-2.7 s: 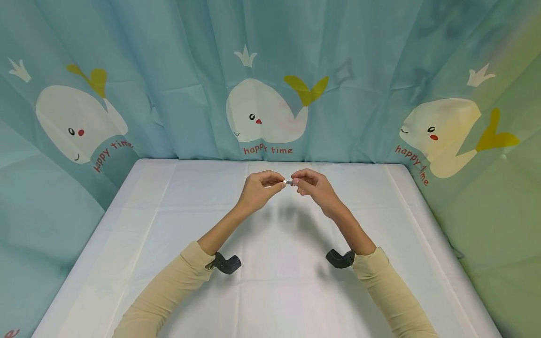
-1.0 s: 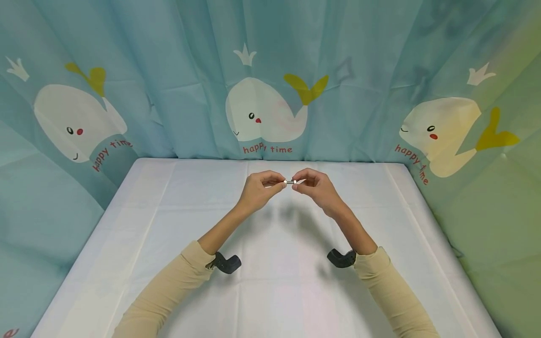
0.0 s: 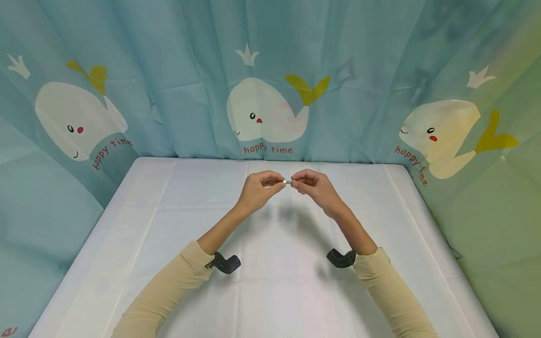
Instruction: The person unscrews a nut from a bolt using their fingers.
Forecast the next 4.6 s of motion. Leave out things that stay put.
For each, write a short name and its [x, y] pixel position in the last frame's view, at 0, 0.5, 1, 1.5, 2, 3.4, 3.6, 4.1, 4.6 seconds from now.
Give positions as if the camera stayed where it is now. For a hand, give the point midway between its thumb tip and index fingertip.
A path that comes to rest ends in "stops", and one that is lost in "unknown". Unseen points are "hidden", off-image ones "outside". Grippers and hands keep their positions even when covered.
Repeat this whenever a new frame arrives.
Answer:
small metal bolt: [287, 182] [287, 182] [287, 182] [288, 183] [288, 183] [280, 192] [279, 198] [280, 205] [279, 206]
small metal nut: [294, 182] [294, 182] [294, 182] [295, 183] [295, 184] [296, 193] [297, 197] [298, 205] [299, 207]
left hand: [284, 183] [284, 184] [285, 183] [285, 184] [285, 184] [276, 193] [275, 198] [277, 206] [277, 207]
right hand: [292, 182] [292, 184] [293, 182] [292, 185] [293, 182] [295, 194] [296, 198] [298, 206] [299, 209]

